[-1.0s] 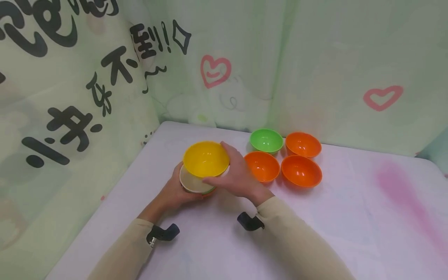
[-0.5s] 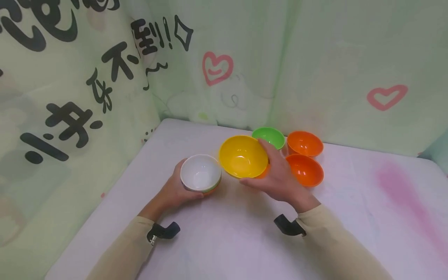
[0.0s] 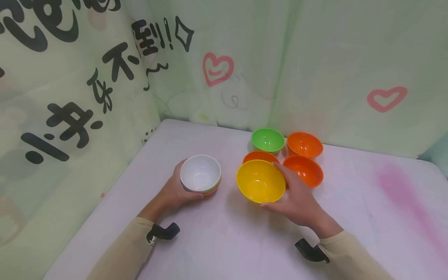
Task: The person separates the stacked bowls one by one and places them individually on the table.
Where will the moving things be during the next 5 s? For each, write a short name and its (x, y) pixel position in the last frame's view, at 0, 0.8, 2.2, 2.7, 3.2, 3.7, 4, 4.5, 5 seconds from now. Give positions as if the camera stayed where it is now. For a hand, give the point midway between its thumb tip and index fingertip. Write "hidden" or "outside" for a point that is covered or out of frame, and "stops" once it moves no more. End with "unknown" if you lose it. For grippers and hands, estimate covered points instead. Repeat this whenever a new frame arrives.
yellow plastic bowl: (261, 182) (260, 206) (259, 202) (250, 206) stops
right hand: (270, 182) (268, 205) (266, 200) (272, 188) (247, 163) (221, 166) (214, 172) stops

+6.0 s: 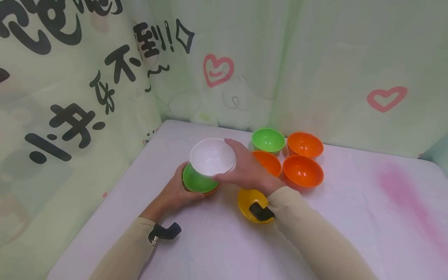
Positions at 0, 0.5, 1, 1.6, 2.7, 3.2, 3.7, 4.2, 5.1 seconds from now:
white plastic bowl: (212, 157) (256, 158) (291, 181) (304, 201) (304, 208) (301, 205) stops
right hand: (225, 157) (267, 159) (301, 183) (314, 203) (315, 212) (315, 208) (272, 183) (220, 164) (212, 175)

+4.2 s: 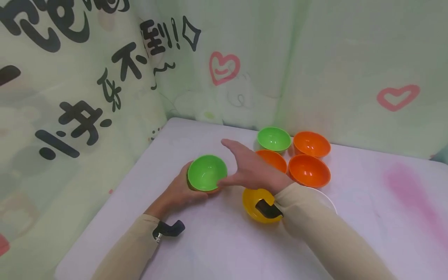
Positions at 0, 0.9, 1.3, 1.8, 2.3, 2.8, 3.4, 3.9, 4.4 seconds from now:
green plastic bowl: (207, 173) (205, 173) (205, 174) (206, 173) (214, 159) (274, 146) (351, 164) (372, 188) hidden
right hand: (227, 162) (217, 173) (218, 172) (218, 170) (228, 156) (286, 146) (361, 167) (381, 190) unknown

